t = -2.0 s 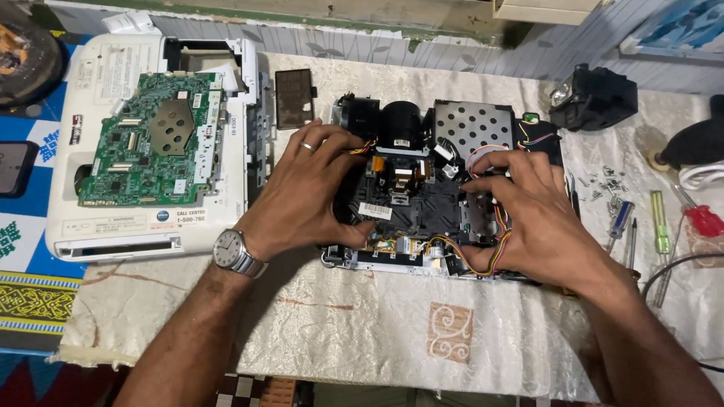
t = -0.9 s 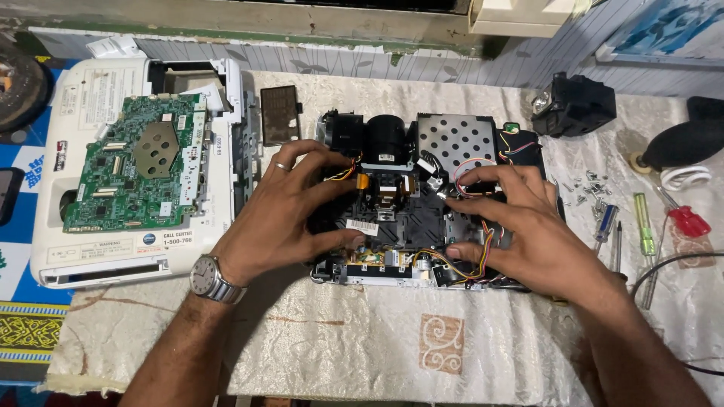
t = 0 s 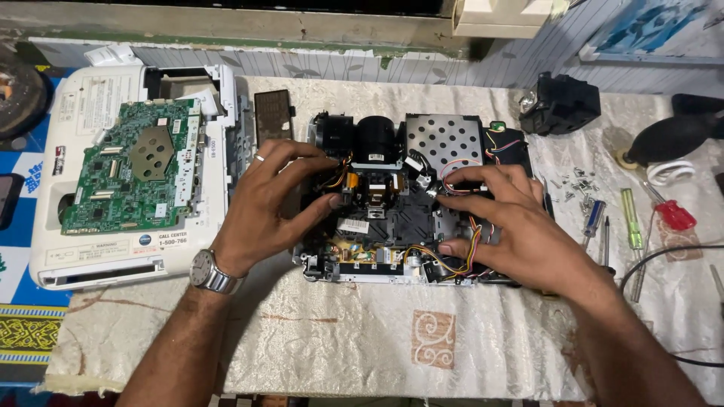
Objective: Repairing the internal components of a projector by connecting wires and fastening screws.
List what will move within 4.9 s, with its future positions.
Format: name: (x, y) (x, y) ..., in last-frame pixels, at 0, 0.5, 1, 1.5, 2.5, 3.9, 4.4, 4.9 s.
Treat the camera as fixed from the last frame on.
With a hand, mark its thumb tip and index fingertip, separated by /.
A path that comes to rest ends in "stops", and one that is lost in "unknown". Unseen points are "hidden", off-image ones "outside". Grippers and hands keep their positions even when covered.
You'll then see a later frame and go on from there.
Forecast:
left hand: (336, 201)/(332, 164) (337, 213)/(327, 130) (336, 220)/(328, 128) (341, 204)/(313, 117) (347, 227)/(302, 120) (341, 199)/(311, 123) (339, 198)/(314, 128) (339, 194)/(315, 128)
right hand: (446, 254)/(434, 206) (476, 240)/(468, 226) (468, 238)/(453, 240) (482, 197)/(516, 122) (461, 219)/(507, 123) (463, 214)/(502, 131) (462, 216)/(500, 134) (493, 198)/(514, 125)

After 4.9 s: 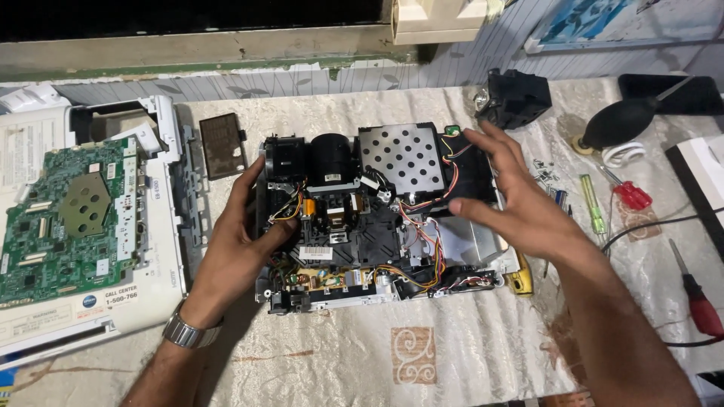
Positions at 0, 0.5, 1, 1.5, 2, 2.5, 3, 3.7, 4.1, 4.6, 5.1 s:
yellow-handled screwdriver: (519, 274) (519, 274) (519, 274) (519, 274) (519, 274) (519, 274) (519, 274) (519, 274) (519, 274) (522, 260) (621, 213)
small metal screw: hidden hidden hidden hidden hidden hidden (518, 175) (510, 221) (424, 214) (314, 206) (319, 221)
left hand: (295, 221)/(262, 154) (274, 215)/(257, 158) (276, 228)/(269, 167) (277, 223)/(276, 170) (285, 217)/(279, 171) (286, 217)/(278, 172) (287, 218)/(290, 190) (500, 226)/(514, 218) (434, 222)/(431, 218) (308, 212)/(306, 207) (308, 226)/(311, 220)
right hand: (453, 206)/(466, 129) (541, 165)/(542, 166) (532, 188)/(530, 184) (540, 179)/(540, 174) (539, 193)/(535, 190) (527, 201)/(527, 193) (522, 179)/(520, 172) (506, 224)/(495, 218) (508, 181)/(511, 181) (512, 203)/(496, 188) (615, 132)/(609, 101)

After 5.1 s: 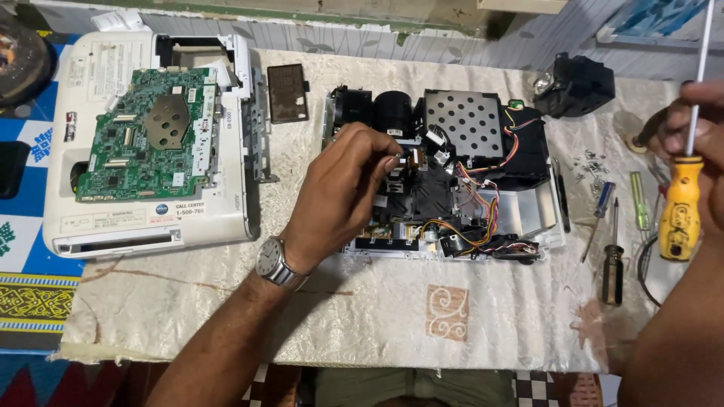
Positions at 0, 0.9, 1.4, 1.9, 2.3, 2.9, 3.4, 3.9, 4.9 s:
yellow-handled screwdriver: (682, 201) (674, 57) (647, 57) (579, 25) (594, 31) (523, 48) (440, 97) (440, 110) (437, 129)
small metal screw: (402, 157) (404, 157) (399, 161) (408, 178) (406, 174) (389, 205) (386, 222) (383, 222) hidden
left hand: (392, 160)/(392, 157) (395, 163)/(397, 160) (393, 166)/(396, 160) (403, 186)/(408, 180) (403, 181)/(407, 176) (379, 158)/(397, 148) (374, 150)/(390, 139) (375, 152)/(393, 142) (402, 197)/(406, 161)
right hand: (687, 123)/(686, 92) (501, 120)/(480, 124) (481, 126)/(453, 131) (459, 130)/(449, 128) (456, 126)/(455, 126) (421, 157)/(419, 152) (393, 192)/(395, 183) (390, 197)/(387, 184) (400, 206)/(397, 182)

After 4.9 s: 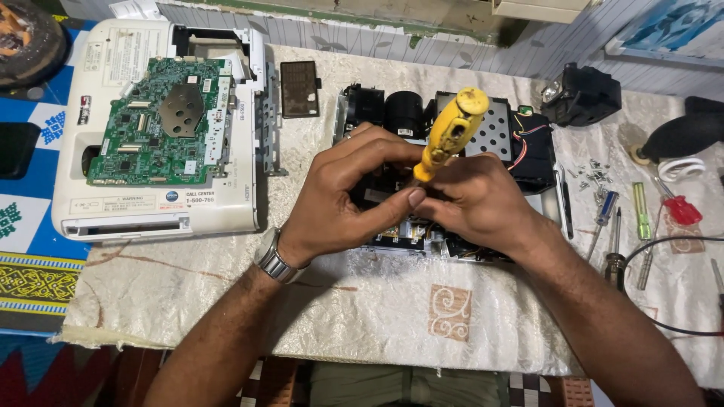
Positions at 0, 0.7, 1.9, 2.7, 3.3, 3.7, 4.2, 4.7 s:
yellow-handled screwdriver: (450, 130) (522, 97) outside outside outside (678, 54) (637, 73) (626, 74)
small metal screw: hidden hidden hidden hidden (619, 144) (469, 155) (424, 167) (426, 176)
left hand: (418, 192)/(423, 157) (401, 164)/(419, 151) (584, 174)/(596, 182) (567, 161)/(574, 158) (603, 141)/(600, 136) (465, 169)/(460, 152) (420, 173)/(424, 159) (420, 181)/(426, 167)
right hand: (410, 205)/(408, 180) (427, 191)/(420, 183) outside outside/(721, 131) outside (558, 98)/(551, 104) (501, 124)/(494, 127) (486, 137)/(481, 138)

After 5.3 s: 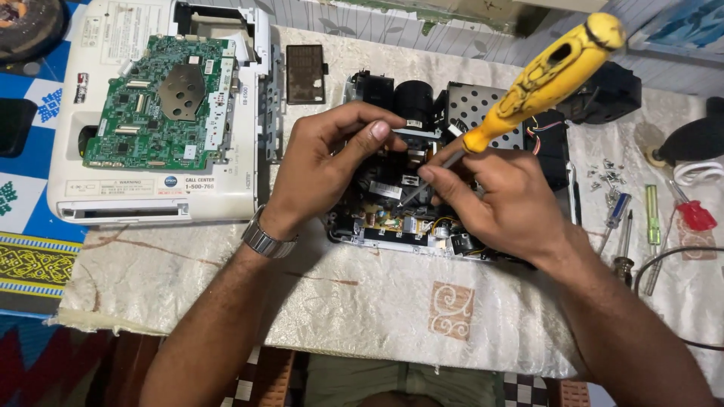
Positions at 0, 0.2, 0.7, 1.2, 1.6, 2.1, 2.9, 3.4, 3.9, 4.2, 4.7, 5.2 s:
yellow-handled screwdriver: (541, 85) (511, 94) (473, 116) (454, 135) (457, 136) (441, 154) (448, 154) (456, 154) (452, 150) (456, 152) (436, 150) (431, 156)
left hand: (386, 129)/(400, 125) (385, 129)/(400, 124) (392, 134)/(404, 130) (429, 199)/(424, 152) (449, 192)/(429, 163) (431, 209)/(433, 137) (378, 198)/(418, 200) (390, 202)/(399, 200) (399, 194)/(406, 187) (428, 206)/(424, 193) (407, 204)/(428, 184) (399, 205)/(399, 205)
right hand: (429, 181)/(428, 171) (420, 189)/(421, 181) (411, 199)/(411, 191) (414, 206)/(421, 192) (504, 167)/(511, 104) (460, 178)/(425, 124) (439, 192)/(437, 132) (441, 196)/(453, 128) (422, 200)/(445, 125) (444, 187)/(439, 115) (430, 196)/(432, 114) (411, 217)/(415, 118)

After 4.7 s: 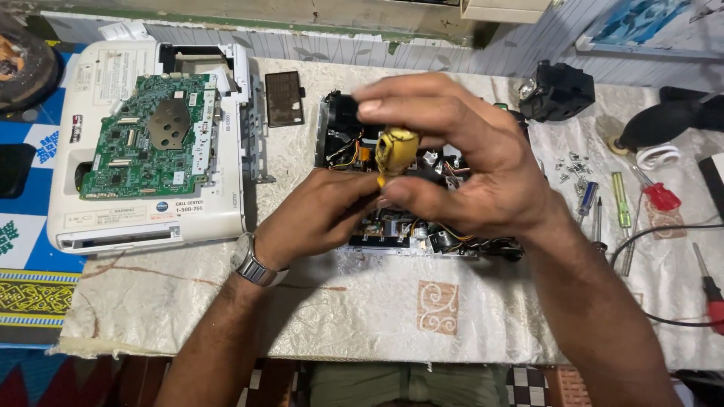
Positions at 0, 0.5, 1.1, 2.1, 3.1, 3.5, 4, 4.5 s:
yellow-handled screwdriver: (396, 153) (392, 159) (393, 160) (409, 146) (407, 133) (614, 37) (651, 34) (699, 52)
left hand: (382, 206)/(399, 186) (374, 208)/(376, 208) (383, 209)/(371, 218) (392, 207)/(404, 194) (394, 211)/(406, 194) (366, 154)/(330, 84) (376, 199)/(355, 102) (379, 207)/(367, 109)
right hand: (385, 191)/(376, 119) (371, 211)/(362, 124) (375, 203)/(366, 134) (378, 176)/(390, 115) (373, 174)/(393, 107) (577, 21)/outside outside (695, 41)/(682, 47)

